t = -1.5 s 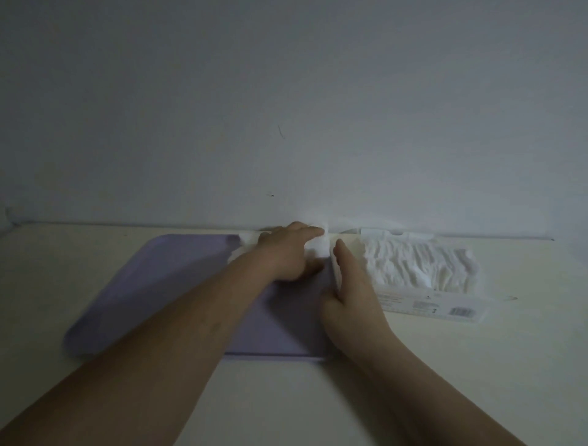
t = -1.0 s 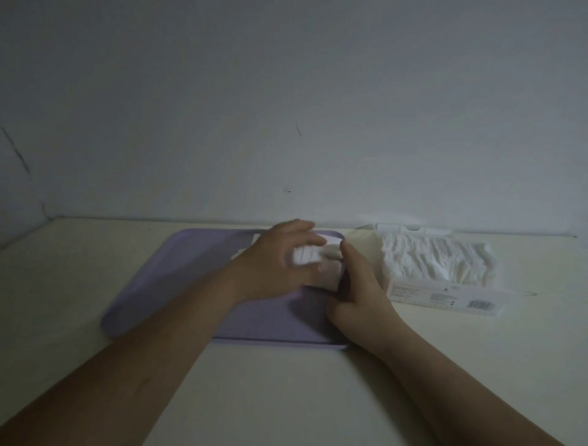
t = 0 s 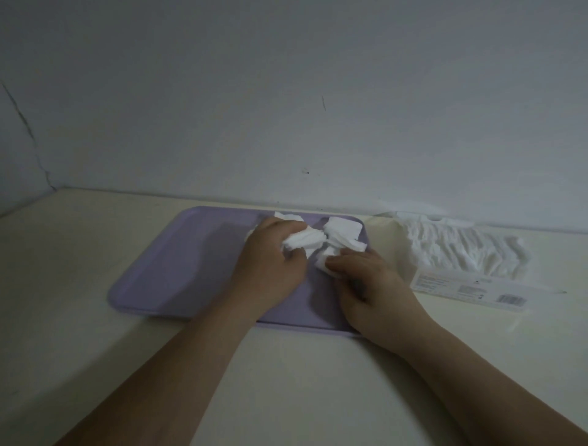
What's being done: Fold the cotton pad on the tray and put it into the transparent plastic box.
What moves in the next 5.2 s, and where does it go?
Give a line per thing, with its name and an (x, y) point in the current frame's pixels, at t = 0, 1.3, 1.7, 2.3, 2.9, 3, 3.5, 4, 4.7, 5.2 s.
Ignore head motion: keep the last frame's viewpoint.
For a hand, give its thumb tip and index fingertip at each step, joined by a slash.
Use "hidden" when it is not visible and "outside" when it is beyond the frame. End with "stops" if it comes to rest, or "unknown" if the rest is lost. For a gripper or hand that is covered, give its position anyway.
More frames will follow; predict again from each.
stack of white cotton pads: (317, 247) (323, 283) (326, 283) (331, 280) (333, 271) (331, 272) (333, 272) (335, 268) (345, 256) (340, 268)
stack of white cotton pads: (288, 218) (288, 218) (288, 218) (288, 218) (288, 218) (288, 218) (299, 241) (301, 246) (331, 260) (342, 282)
stack of white cotton pads: hidden (266, 240) (266, 240) (266, 240) (270, 246) (270, 249) hidden hidden hidden (251, 251)
left hand: (297, 250)/(306, 225) (305, 276)/(315, 279) (323, 294)/(317, 290) (327, 294)/(318, 287) (267, 258)/(273, 237) (265, 264)/(274, 242) (292, 259)/(268, 258) (300, 261)/(294, 251) (305, 256)/(313, 244) (322, 276)/(323, 265)
right hand: (347, 284)/(328, 272) (346, 271)/(338, 268) (346, 280)/(333, 250) (356, 308)/(333, 233) (336, 279)/(334, 267) (333, 280)/(332, 265) (336, 276)/(335, 261) (337, 273)/(337, 259) (345, 266)/(345, 252) (344, 273)/(339, 255)

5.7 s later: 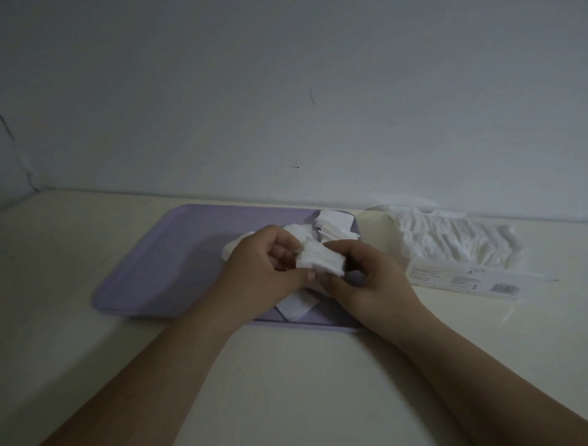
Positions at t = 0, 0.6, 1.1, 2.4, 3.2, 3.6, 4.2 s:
stack of white cotton pads: (321, 261) (325, 259) (328, 252) (317, 266) (333, 240) (461, 194) (492, 239)
white cotton pad: (297, 305) (298, 300) (311, 277) (309, 280) hidden hidden hidden
left hand: (314, 275)/(300, 249) (300, 302)/(283, 286) (311, 276)/(304, 268) (311, 286)/(297, 267) (334, 258)/(329, 237) (437, 211)/(436, 202) (444, 251)/(449, 243)
right hand: (317, 274)/(320, 251) (330, 267)/(332, 233) (327, 266)/(338, 235) (313, 285)/(318, 247) (343, 260)/(338, 226) (468, 191)/(464, 198) (488, 242)/(521, 253)

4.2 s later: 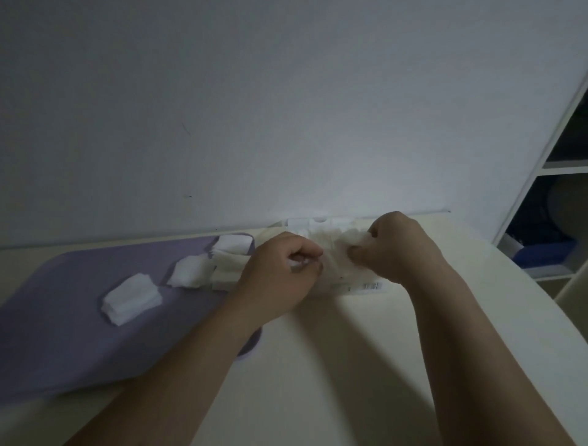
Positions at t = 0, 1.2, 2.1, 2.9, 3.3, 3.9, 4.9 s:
stack of white cotton pads: (131, 298) (131, 298) (165, 300) (181, 303) (188, 300) (90, 322) (90, 322)
stack of white cotton pads: (230, 271) (230, 271) (230, 271) (210, 301) (214, 294) (218, 285) (209, 299)
left hand: (318, 263)/(320, 255) (269, 262)/(280, 254) (155, 305)/(161, 281) (186, 313)/(193, 286) (192, 307)/(190, 305) (188, 299)/(188, 292) (194, 310)/(189, 302)
right hand: (354, 247)/(376, 253) (343, 220)/(354, 238) (227, 275)/(218, 256) (223, 320)/(202, 303) (204, 313)/(207, 304) (213, 298)/(210, 300) (222, 296)/(220, 281)

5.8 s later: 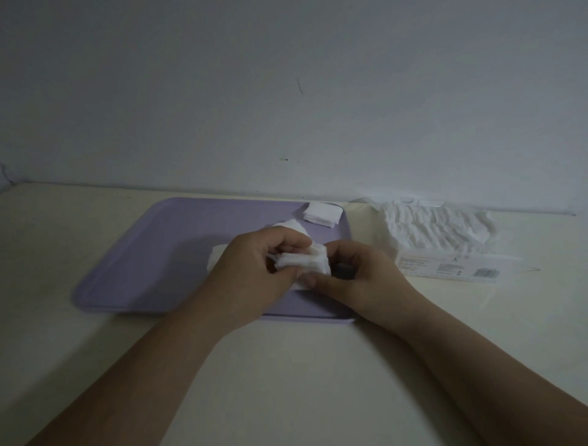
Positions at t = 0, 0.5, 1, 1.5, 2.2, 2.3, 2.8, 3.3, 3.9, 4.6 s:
stack of white cotton pads: (217, 257) (217, 257) (217, 257) (217, 257) (240, 274) (245, 263) (298, 277) (304, 270) (306, 262) (311, 243)
stack of white cotton pads: (304, 264) (309, 262) (306, 261) (304, 266) (307, 263) (309, 260) (315, 249) (306, 253) (309, 254) (309, 237)
left hand: (299, 267)/(311, 246) (308, 271)/(293, 264) (303, 268)/(297, 266) (289, 269)/(296, 262) (256, 276)/(243, 262) (261, 269)/(250, 254) (286, 285)/(300, 247) (292, 278)/(294, 236) (304, 285)/(297, 261) (310, 269)/(308, 240)
right hand: (308, 279)/(310, 265) (323, 267)/(311, 227) (330, 293)/(308, 222) (314, 268)/(305, 249) (314, 268)/(317, 261) (316, 266)/(318, 259) (320, 267)/(316, 253) (297, 307)/(305, 248) (326, 277)/(318, 225) (322, 261)/(323, 220)

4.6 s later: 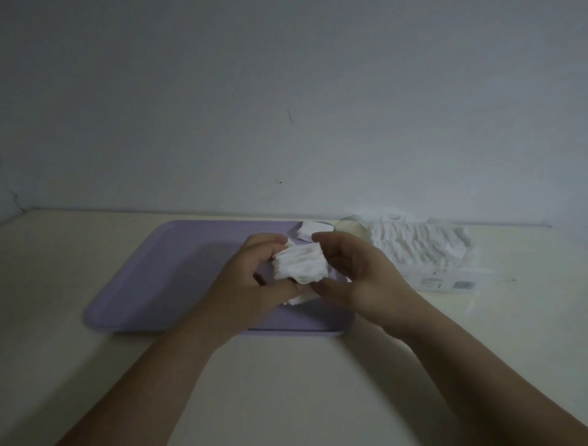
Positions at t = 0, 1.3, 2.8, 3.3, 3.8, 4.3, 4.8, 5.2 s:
stack of white cotton pads: (300, 265) (486, 232) hidden hidden hidden hidden hidden hidden
stack of white cotton pads: (300, 257) (476, 231) hidden hidden hidden hidden hidden hidden
stack of white cotton pads: (284, 250) (284, 250) (294, 255) (287, 267) (303, 275) (296, 279) (305, 275) (306, 277)
left hand: (301, 286)/(299, 260) (448, 283)/(456, 265) (284, 239)/(284, 222) (288, 280)/(285, 265) (295, 278)/(298, 268) (282, 263)/(292, 267) (311, 289)/(314, 280) (296, 277)/(298, 271)
right hand: (312, 279)/(312, 241) (466, 229)/(486, 238) (339, 250)/(338, 258) (312, 285)/(321, 252) (311, 289)/(309, 272) (314, 284)/(302, 251) (318, 280)/(319, 242) (311, 279)/(313, 263)

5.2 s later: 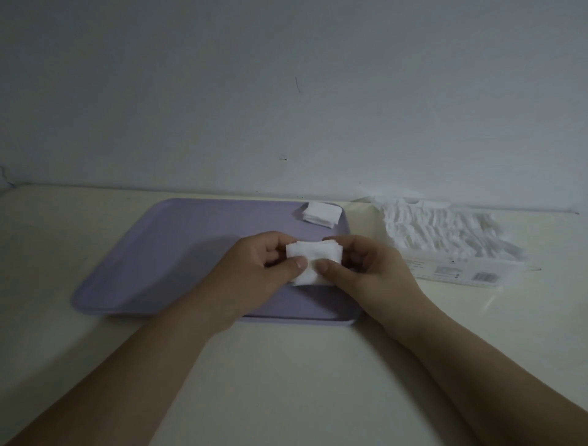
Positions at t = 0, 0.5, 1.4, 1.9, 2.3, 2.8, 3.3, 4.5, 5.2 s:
stack of white cotton pads: (313, 261) (352, 234) (364, 228) (334, 244) (321, 252) (315, 262) (317, 257) (451, 191) (514, 196)
stack of white cotton pads: (322, 214) (325, 211) (306, 263) (301, 273) (312, 275) (312, 264) (313, 259) (415, 204) (482, 205)
left hand: (301, 261)/(304, 255) (308, 212)/(312, 210) (314, 264)/(312, 238) (312, 275)/(306, 256) (306, 272)/(307, 240) (306, 261)/(305, 233) (311, 273)/(304, 255) (385, 222)/(393, 217) (422, 243)/(408, 232)
right hand: (319, 263)/(320, 246) (349, 239)/(358, 249) (361, 232)/(368, 240) (332, 250)/(332, 252) (329, 265)/(323, 261) (314, 272)/(323, 259) (328, 278)/(321, 224) (428, 193)/(435, 219) (494, 203)/(475, 208)

